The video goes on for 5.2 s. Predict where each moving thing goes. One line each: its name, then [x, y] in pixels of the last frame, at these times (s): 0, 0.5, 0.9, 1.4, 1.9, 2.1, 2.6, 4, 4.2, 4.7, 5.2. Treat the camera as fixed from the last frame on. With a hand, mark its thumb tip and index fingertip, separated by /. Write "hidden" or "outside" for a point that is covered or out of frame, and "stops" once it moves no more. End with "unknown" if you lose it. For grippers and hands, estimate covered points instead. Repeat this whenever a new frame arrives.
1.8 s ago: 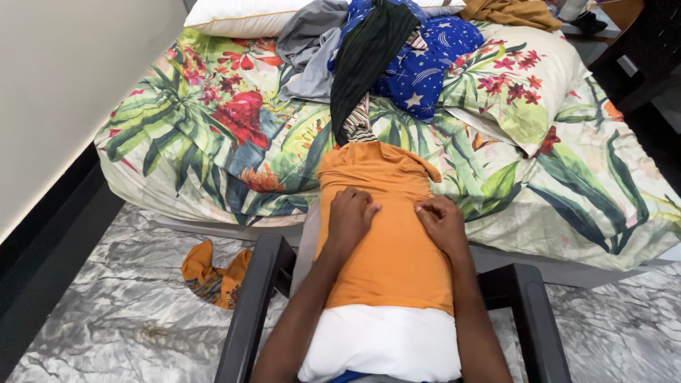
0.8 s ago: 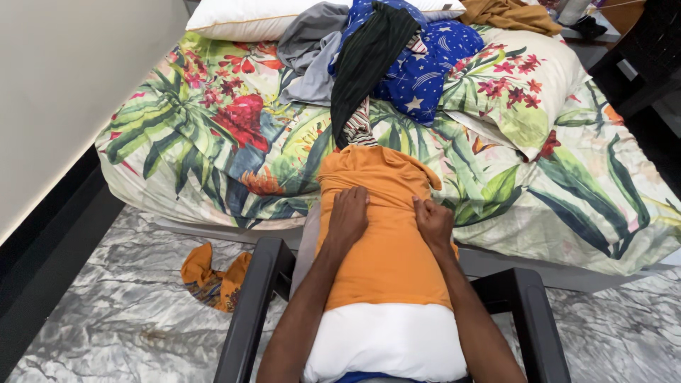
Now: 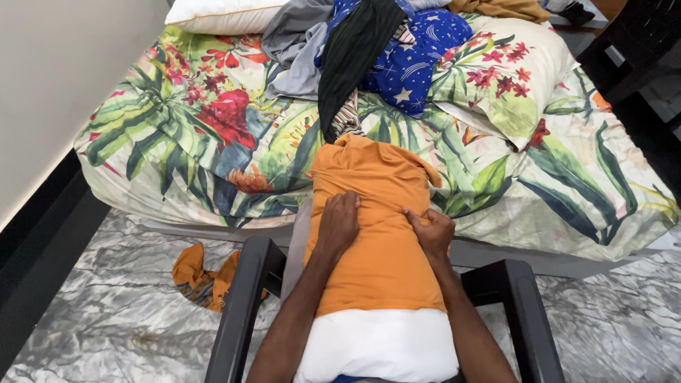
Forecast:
orange pillowcase: [377, 227] [378, 227] [372, 211] [370, 215] [373, 215] [372, 213] [374, 214] [371, 213] [371, 212] [372, 213] [371, 223]
white pillow: [378, 344] [379, 345] [378, 311] [382, 325] [382, 327] [380, 325] [380, 326] [381, 322] [383, 323] [387, 323] [394, 337]
left hand: [355, 203]/[356, 203] [378, 231]/[361, 220] [363, 198]/[357, 202] [371, 227]/[366, 221] [368, 223]/[362, 223] [363, 225]/[361, 220] [364, 223]/[363, 219] [387, 228]/[381, 213] [394, 222]/[393, 217] [387, 223]/[388, 217] [403, 254]/[385, 249]
right hand: [406, 210]/[424, 223] [400, 229]/[415, 231] [405, 199]/[415, 209] [397, 228]/[401, 220] [406, 218]/[413, 220] [409, 213]/[414, 216] [415, 211]/[413, 219] [424, 213]/[423, 215] [422, 213]/[422, 215] [408, 230]/[418, 227] [404, 250]/[419, 254]

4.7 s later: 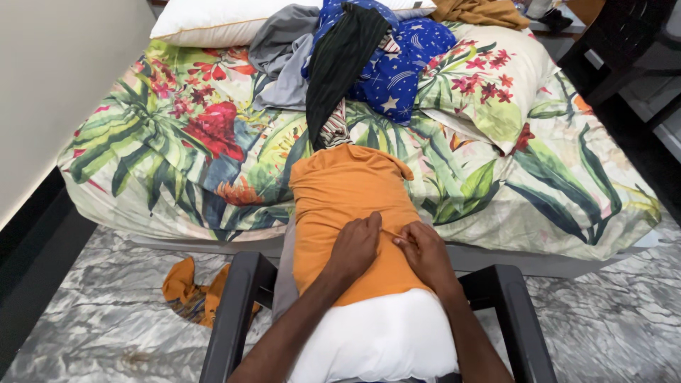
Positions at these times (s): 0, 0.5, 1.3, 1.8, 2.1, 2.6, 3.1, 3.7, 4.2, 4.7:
orange pillowcase: [360, 223] [358, 234] [358, 233] [361, 235] [361, 234] [362, 234] [366, 246] [365, 239] [363, 245] [366, 239]
white pillow: [378, 335] [386, 350] [371, 349] [375, 354] [379, 352] [368, 350] [346, 366] [371, 361] [363, 365] [378, 353]
left hand: [375, 233]/[376, 227] [391, 265]/[373, 261] [357, 253]/[345, 250] [357, 265]/[343, 262] [371, 297]/[349, 264] [373, 281]/[360, 255] [380, 229]/[371, 201] [376, 219]/[365, 192] [368, 220]/[353, 196] [342, 181]/[333, 171]
right hand: [395, 240]/[406, 237] [393, 259]/[408, 264] [397, 263]/[421, 275] [412, 263]/[423, 278] [414, 270]/[430, 263] [405, 295]/[408, 290] [380, 356]/[401, 350] [320, 332]/[322, 331] [362, 328]/[365, 316] [373, 191]/[376, 178]

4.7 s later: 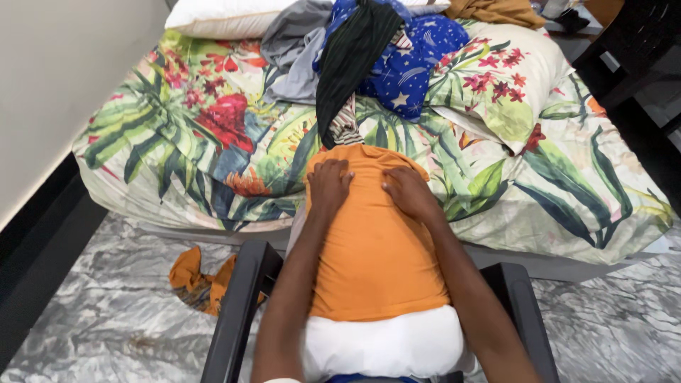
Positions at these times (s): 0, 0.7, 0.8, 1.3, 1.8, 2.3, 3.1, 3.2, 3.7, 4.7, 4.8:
left hand: [353, 176]/[345, 165] [360, 181]/[350, 189] [359, 180]/[351, 191] [351, 196]/[338, 202] [337, 186]/[330, 200] [332, 191]/[327, 192] [342, 182]/[338, 178] [341, 179]/[337, 179] [363, 186]/[349, 190] [354, 207]/[344, 194] [355, 207]/[344, 191]
right hand: [383, 186]/[387, 174] [373, 194]/[392, 201] [373, 204]/[395, 210] [386, 199]/[406, 209] [396, 202]/[412, 203] [407, 202]/[418, 206] [381, 186]/[385, 183] [380, 185]/[384, 184] [384, 193]/[386, 195] [385, 203]/[398, 199] [385, 206]/[398, 193]

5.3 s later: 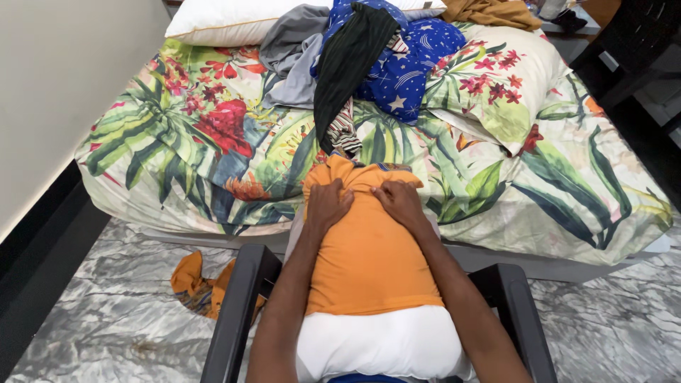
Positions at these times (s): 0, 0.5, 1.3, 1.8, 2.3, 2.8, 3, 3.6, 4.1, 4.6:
orange pillowcase: [370, 237] [369, 239] [369, 234] [368, 231] [345, 157] [345, 174] [355, 181] [364, 182] [375, 192] [380, 188]
white pillow: [379, 343] [380, 344] [374, 344] [363, 340] [411, 275] [400, 250] [403, 265] [428, 257] [358, 293] [385, 290]
left hand: [353, 190]/[342, 188] [341, 183]/[334, 192] [348, 244]/[331, 228] [321, 205]/[324, 214] [345, 90]/[333, 104] [399, 165]/[390, 150] [401, 176]/[393, 160] [426, 230]/[428, 223] [462, 305]/[455, 299] [398, 275]/[391, 247]
right hand: [373, 189]/[385, 194] [379, 194]/[390, 198] [391, 284]/[386, 249] [389, 289]/[382, 274] [418, 199]/[420, 194] [424, 203]/[421, 195] [420, 219]/[414, 212] [448, 249]/[452, 236] [394, 259]/[400, 247] [413, 231]/[418, 219]

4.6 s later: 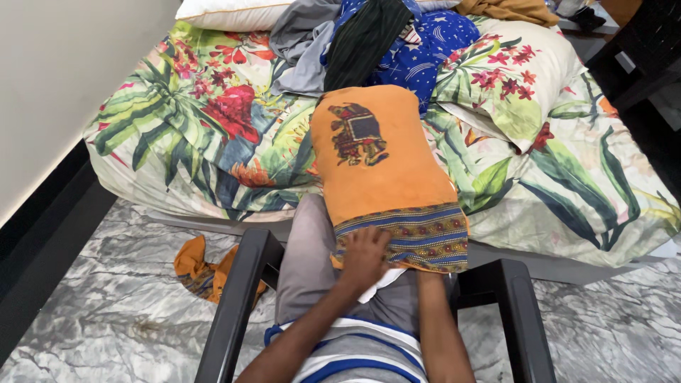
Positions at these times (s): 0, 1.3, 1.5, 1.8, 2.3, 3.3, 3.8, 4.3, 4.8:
orange pillowcase: [385, 179] [385, 174] [415, 159] [379, 173] [352, 193] [356, 201] [375, 211] [405, 246] [391, 188]
white pillow: [385, 281] hidden hidden [386, 226] [393, 264] [360, 290] [414, 291] [472, 314] [505, 224]
left hand: [399, 265]/[393, 237] [419, 280]/[417, 276] [430, 291]/[423, 291] [380, 304]/[357, 293] [372, 255]/[358, 223] [393, 193]/[377, 154] [354, 135]/[329, 123] [339, 160]/[327, 165] [265, 152]/[269, 159]
right hand: [416, 224]/[422, 212] [389, 237]/[386, 221] [417, 227]/[417, 205] [383, 234]/[372, 214] [387, 223]/[389, 210] [361, 282]/[386, 279] [472, 236]/[461, 244] [525, 241]/[511, 255] [525, 113]/[508, 132]

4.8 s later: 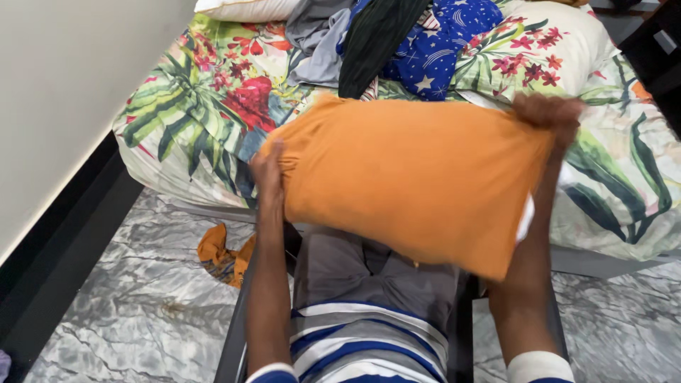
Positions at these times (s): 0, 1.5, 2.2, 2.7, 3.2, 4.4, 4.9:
orange pillowcase: [410, 179] [380, 186] [384, 185] [386, 181] [424, 170] [411, 184] [397, 184]
white pillow: [527, 215] hidden hidden hidden [470, 244] [488, 281] [447, 273]
left hand: [286, 145]/[290, 151] [411, 183]/[394, 156] [430, 213]/[413, 177] [444, 231]/[439, 192] [437, 212]/[424, 178] [466, 278]/[446, 273] [449, 194]/[437, 189]
right hand: [550, 103]/[531, 122] [476, 153]/[488, 158] [479, 169]/[487, 173] [490, 144]/[498, 142] [457, 158]/[466, 155] [430, 205]/[434, 179] [458, 246]/[443, 200]

